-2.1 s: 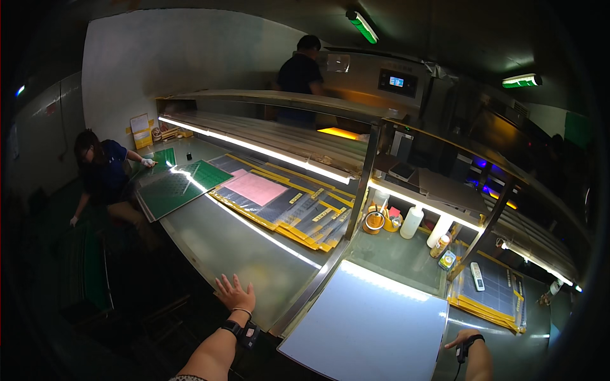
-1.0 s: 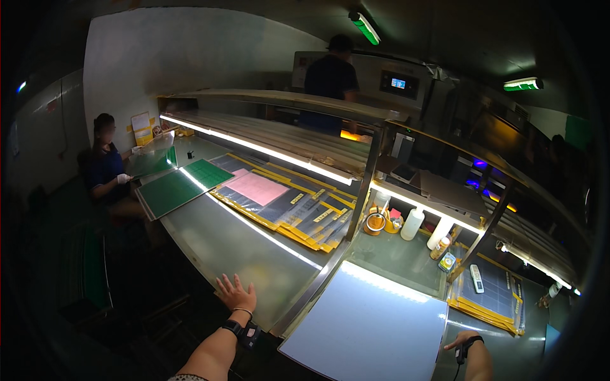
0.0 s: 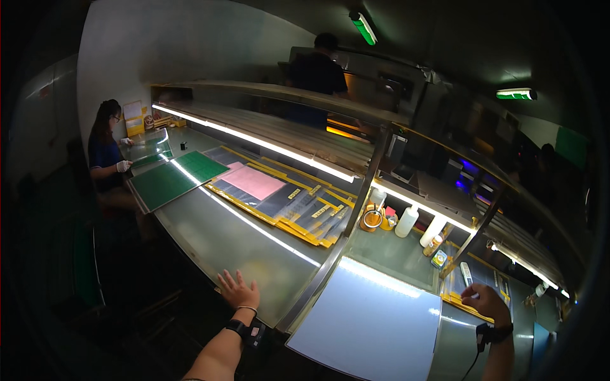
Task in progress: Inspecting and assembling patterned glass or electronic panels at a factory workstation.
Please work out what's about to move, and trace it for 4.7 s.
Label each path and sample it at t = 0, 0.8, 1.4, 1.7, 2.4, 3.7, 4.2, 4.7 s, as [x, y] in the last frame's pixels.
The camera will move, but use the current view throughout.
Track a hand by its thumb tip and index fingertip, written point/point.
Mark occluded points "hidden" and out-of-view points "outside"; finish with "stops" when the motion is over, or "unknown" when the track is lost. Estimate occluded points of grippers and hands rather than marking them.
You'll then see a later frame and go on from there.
pale blue copper-edged panel: hidden hidden [314, 141] [290, 154] [216, 278] [216, 282] [236, 266] [236, 266]
clear film with dense pattern: hidden hidden [312, 140] [288, 153] [216, 278] [227, 273] [325, 294] [366, 332]
left hand: [252, 283]/[237, 272] [254, 284]/[238, 272] [257, 290]/[242, 278] [251, 284]/[237, 276] [199, 317]/[207, 311] [193, 311]/[200, 311] [184, 274]/[209, 278] [288, 291]/[283, 296]
right hand: [464, 302]/[466, 297] [374, 167]/[376, 167] [311, 162]/[316, 155] [330, 189]/[320, 178] [267, 331]/[252, 313] [244, 255]/[236, 252] [413, 320]/[413, 314] outside

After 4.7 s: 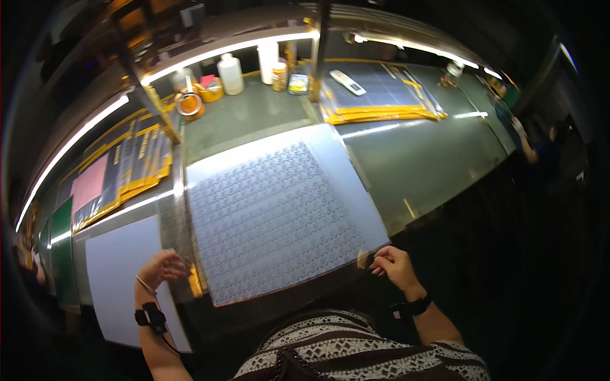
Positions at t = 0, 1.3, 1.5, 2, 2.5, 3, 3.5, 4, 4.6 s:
clear film with dense pattern: [272, 224] [287, 207] [287, 203] [276, 211] [277, 211] [274, 209] [283, 211] [286, 213] [276, 209]
left hand: [175, 251]/[180, 255] [163, 182]/[168, 184] [165, 183]/[170, 184] [191, 187]/[186, 190] [194, 183]/[191, 170] [188, 186]/[190, 172] [199, 179]/[189, 169] [202, 180]/[188, 171] [224, 302]/[200, 297]
right hand: [378, 258]/[376, 255] [387, 245]/[391, 246] [389, 242]/[394, 243] [392, 244]/[397, 243] [396, 242]/[401, 241] [393, 244]/[398, 242] [347, 166]/[344, 145] [334, 148]/[335, 129] [399, 250]/[400, 230]

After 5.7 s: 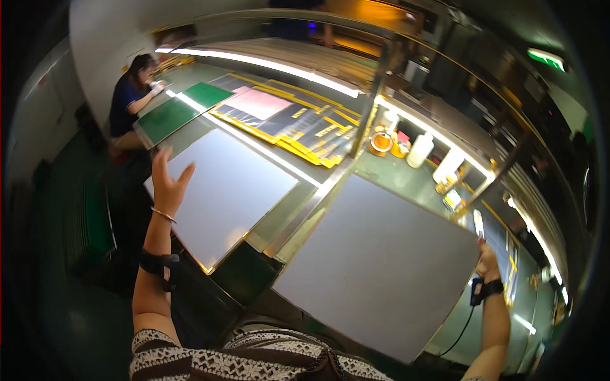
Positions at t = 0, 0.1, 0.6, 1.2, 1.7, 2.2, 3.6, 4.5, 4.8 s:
pale blue copper-edged panel: [381, 267] [379, 273] [375, 281] stops
pale blue copper-edged panel: [227, 195] [227, 195] [222, 185] [211, 132] [212, 194] [210, 195] [232, 188] stops
clear film with wavy line pattern: hidden hidden hidden hidden [216, 194] [215, 195] [343, 244] [377, 273] [375, 274]
left hand: [190, 166]/[169, 148] [180, 203]/[153, 198] [191, 227]/[194, 223] [153, 189]/[187, 172] [180, 235]/[203, 218] [177, 239]/[202, 221] [241, 163]/[273, 181] [349, 168]/[350, 171] [343, 166]/[346, 164]
right hand: [481, 237]/[473, 239] [473, 243]/[466, 244] [450, 223]/[438, 225] [264, 159]/[248, 145] [232, 274]/[232, 257] [236, 276]/[231, 265] [435, 325]/[437, 319] [407, 362]/[409, 364] [406, 360]/[407, 364]

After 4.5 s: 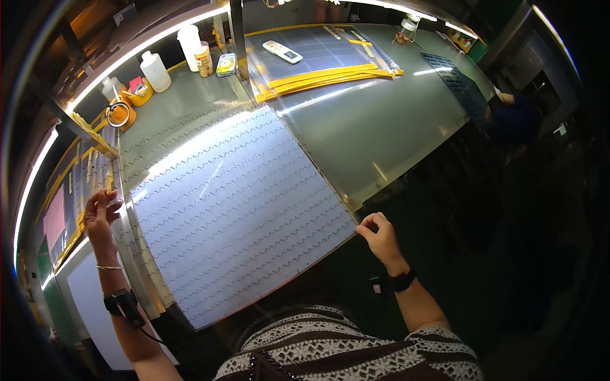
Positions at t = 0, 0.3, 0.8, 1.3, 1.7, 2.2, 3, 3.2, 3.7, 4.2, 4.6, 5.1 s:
pale blue copper-edged panel: [238, 214] [238, 214] [238, 214] [238, 214] [238, 214] [238, 214] [238, 214] [238, 214] [241, 237] [232, 228] [59, 47] hidden
clear film with wavy line pattern: [229, 211] [230, 212] [232, 212] [242, 214] [244, 213] [246, 213] [245, 221] [245, 221] [247, 232] [239, 218] [67, 41] hidden
left hand: [101, 194]/[107, 192] [99, 198]/[101, 190] [106, 199]/[110, 195] [142, 197]/[142, 199] [143, 203]/[136, 191] [151, 196]/[144, 185] [158, 196]/[138, 188] [154, 203]/[132, 198] [211, 345]/[199, 339] [206, 334]/[213, 331] [65, 320]/[59, 291] [153, 374]/[154, 369]
right hand: [360, 228]/[365, 226] [357, 227]/[362, 228] [359, 229]/[365, 229] [367, 226]/[374, 226] [370, 225]/[376, 223] [369, 225]/[372, 207] [302, 144]/[294, 124] [339, 203]/[329, 182] [359, 224]/[348, 225] [376, 221]/[370, 211] [276, 17]/[261, 11] unknown

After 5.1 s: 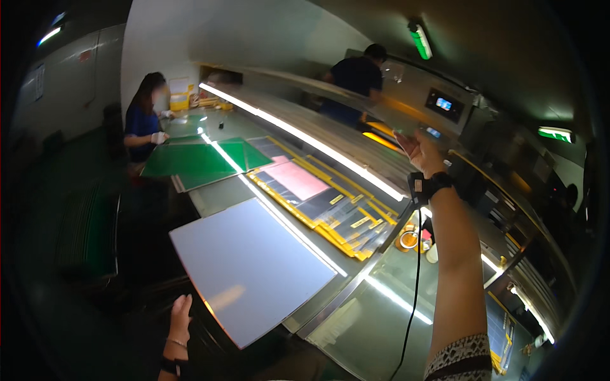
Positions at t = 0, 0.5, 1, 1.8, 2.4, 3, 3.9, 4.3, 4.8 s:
pale blue copper-edged panel: [250, 267] [232, 267] [87, 296] [176, 336] [174, 323] [171, 318] [172, 315] hidden hidden
left hand: [191, 295]/[192, 293] [188, 290]/[193, 287] [94, 336]/[96, 334] [185, 356]/[181, 351] [191, 349]/[186, 344] [189, 344]/[184, 338] [189, 343]/[185, 336] [176, 332]/[162, 334] [196, 330]/[176, 333]
right hand: [420, 131]/[414, 130] [347, 290]/[340, 287] [340, 319]/[337, 287] [346, 328]/[340, 291] [345, 328]/[339, 291] unknown

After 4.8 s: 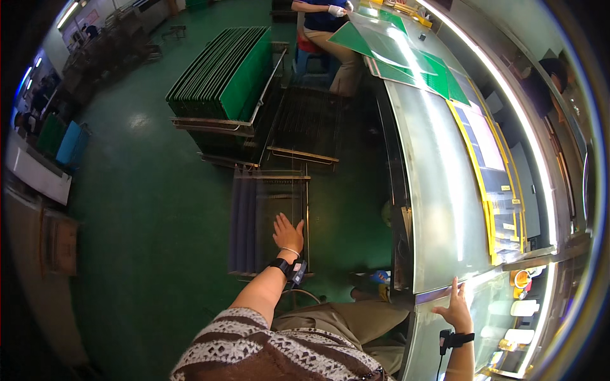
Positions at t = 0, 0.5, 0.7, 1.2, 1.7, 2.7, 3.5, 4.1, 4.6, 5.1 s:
pale blue copper-edged panel: hidden [261, 214] [253, 218] [252, 211] [250, 205] [449, 151] [411, 255] [413, 276] [458, 232] [520, 353]
left hand: [304, 221]/[279, 213] [277, 239]/[265, 236] [264, 251]/[260, 253] [256, 232]/[251, 234] [251, 225]/[249, 226] [432, 43]/[424, 67] [319, 195]/[331, 212] [340, 208]/[350, 213] [410, 184]/[404, 193] [483, 364]/[510, 356]
right hand: [434, 313]/[460, 277] [432, 314]/[458, 277] [431, 314]/[458, 278] [430, 315]/[458, 281] [426, 316]/[454, 282] [436, 329]/[399, 314] [401, 335]/[398, 328] [396, 354]/[396, 345] [409, 333]/[409, 322] [475, 380]/[483, 356]

